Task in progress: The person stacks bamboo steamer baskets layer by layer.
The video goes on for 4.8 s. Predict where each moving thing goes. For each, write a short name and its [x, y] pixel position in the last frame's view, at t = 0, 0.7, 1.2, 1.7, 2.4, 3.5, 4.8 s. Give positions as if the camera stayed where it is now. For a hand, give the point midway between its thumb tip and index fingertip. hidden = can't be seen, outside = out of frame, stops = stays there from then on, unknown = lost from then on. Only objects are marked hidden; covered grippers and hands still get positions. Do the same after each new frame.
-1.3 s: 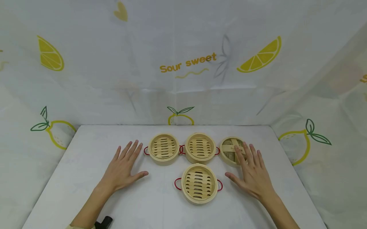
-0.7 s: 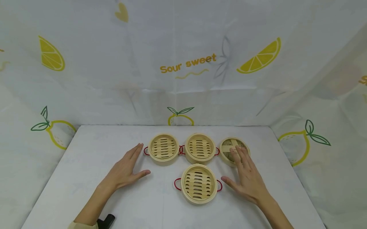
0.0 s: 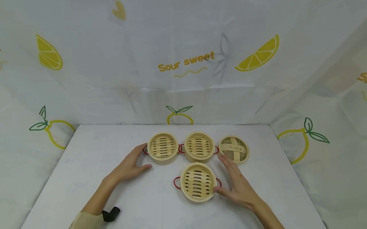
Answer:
bamboo steamer basket with red handles: [198, 183] [198, 183] [198, 183] [198, 182] [198, 182] [198, 183] [192, 167]
right hand: [220, 173] [210, 179] [209, 182] [207, 184] [204, 184] [204, 184] [200, 169]

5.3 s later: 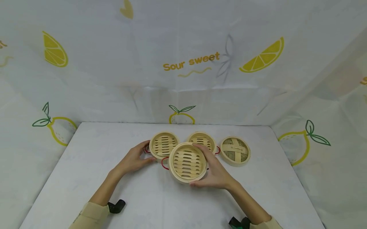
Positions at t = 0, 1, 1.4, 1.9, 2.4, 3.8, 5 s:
bamboo steamer basket with red handles: [188, 163] [180, 152] [177, 150] [174, 149] [170, 147] [165, 144] [164, 142]
right hand: [195, 164] [186, 152] [184, 150] [181, 148] [177, 148] [171, 144] [170, 142]

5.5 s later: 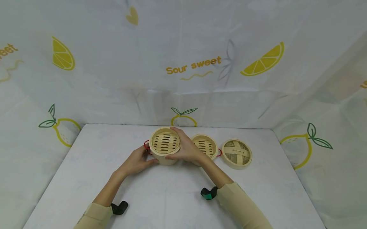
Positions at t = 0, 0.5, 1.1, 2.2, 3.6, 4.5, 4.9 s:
right hand: [171, 142] [171, 142] [172, 142] [198, 143] [207, 148] stops

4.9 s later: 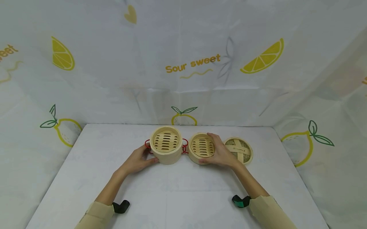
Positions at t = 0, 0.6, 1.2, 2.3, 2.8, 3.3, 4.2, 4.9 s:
bamboo steamer basket with red handles: [203, 148] [202, 148] [203, 148] [211, 142] [207, 139] [200, 137] [191, 135] [180, 135]
right hand: [208, 147] [207, 147] [208, 147] [216, 143] [213, 139] [205, 137] [196, 136] [186, 136]

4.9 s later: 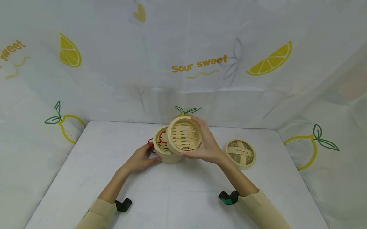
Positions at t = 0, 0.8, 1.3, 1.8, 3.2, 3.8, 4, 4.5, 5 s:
bamboo steamer basket with red handles: [185, 135] [177, 135] [174, 134] [172, 134] [168, 133] stops
right hand: [190, 136] [183, 136] [180, 135] [177, 135] [173, 134] stops

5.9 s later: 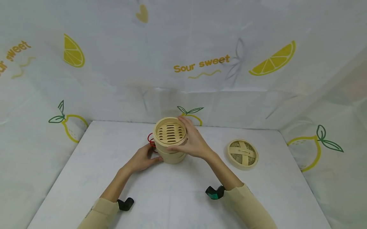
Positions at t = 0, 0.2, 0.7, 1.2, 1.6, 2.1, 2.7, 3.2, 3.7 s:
right hand: [177, 132] [181, 131] [194, 133] [209, 135] [214, 139] [221, 142] [233, 145] [241, 148] [246, 149]

